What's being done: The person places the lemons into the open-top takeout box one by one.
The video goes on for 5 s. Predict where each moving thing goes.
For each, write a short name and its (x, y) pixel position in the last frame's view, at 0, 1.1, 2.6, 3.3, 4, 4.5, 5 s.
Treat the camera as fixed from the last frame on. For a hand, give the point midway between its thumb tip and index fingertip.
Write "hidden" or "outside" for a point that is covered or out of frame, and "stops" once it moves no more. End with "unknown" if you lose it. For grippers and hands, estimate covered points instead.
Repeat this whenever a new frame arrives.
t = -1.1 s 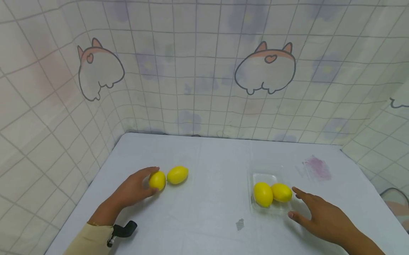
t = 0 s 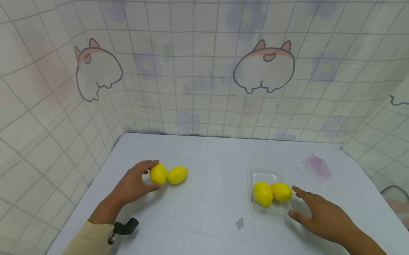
yellow lemon: (158, 174) (189, 168) (216, 168) (229, 170) (240, 170) (248, 170) (252, 170)
left hand: (162, 172) (190, 167) (217, 167) (230, 169) (241, 169) (248, 169) (253, 169)

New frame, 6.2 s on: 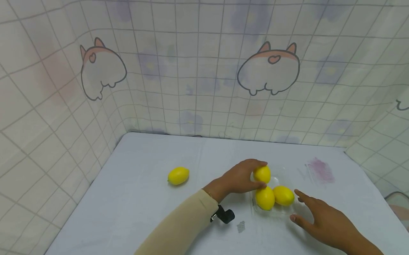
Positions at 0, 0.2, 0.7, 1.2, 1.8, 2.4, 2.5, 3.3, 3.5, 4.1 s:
left hand: (263, 172) (264, 170) (262, 175) (259, 175) (241, 171) (217, 169) (214, 168) (192, 167) (189, 168) (181, 171)

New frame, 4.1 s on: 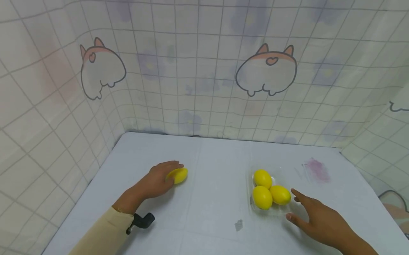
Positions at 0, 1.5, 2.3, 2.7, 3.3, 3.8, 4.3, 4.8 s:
yellow lemon: (178, 176) (179, 177) (187, 178) (196, 175) (216, 172) (225, 170) (237, 171) (242, 172)
left hand: (179, 170) (180, 175) (188, 175) (197, 173) (215, 171) (224, 169) (236, 169) (242, 170)

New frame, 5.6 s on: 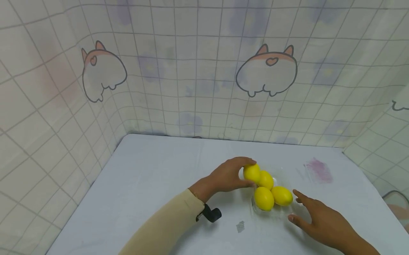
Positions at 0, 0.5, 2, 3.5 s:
yellow lemon: (252, 173) (259, 174) (279, 176) hidden
left hand: (253, 172) (260, 172) (279, 173) unknown

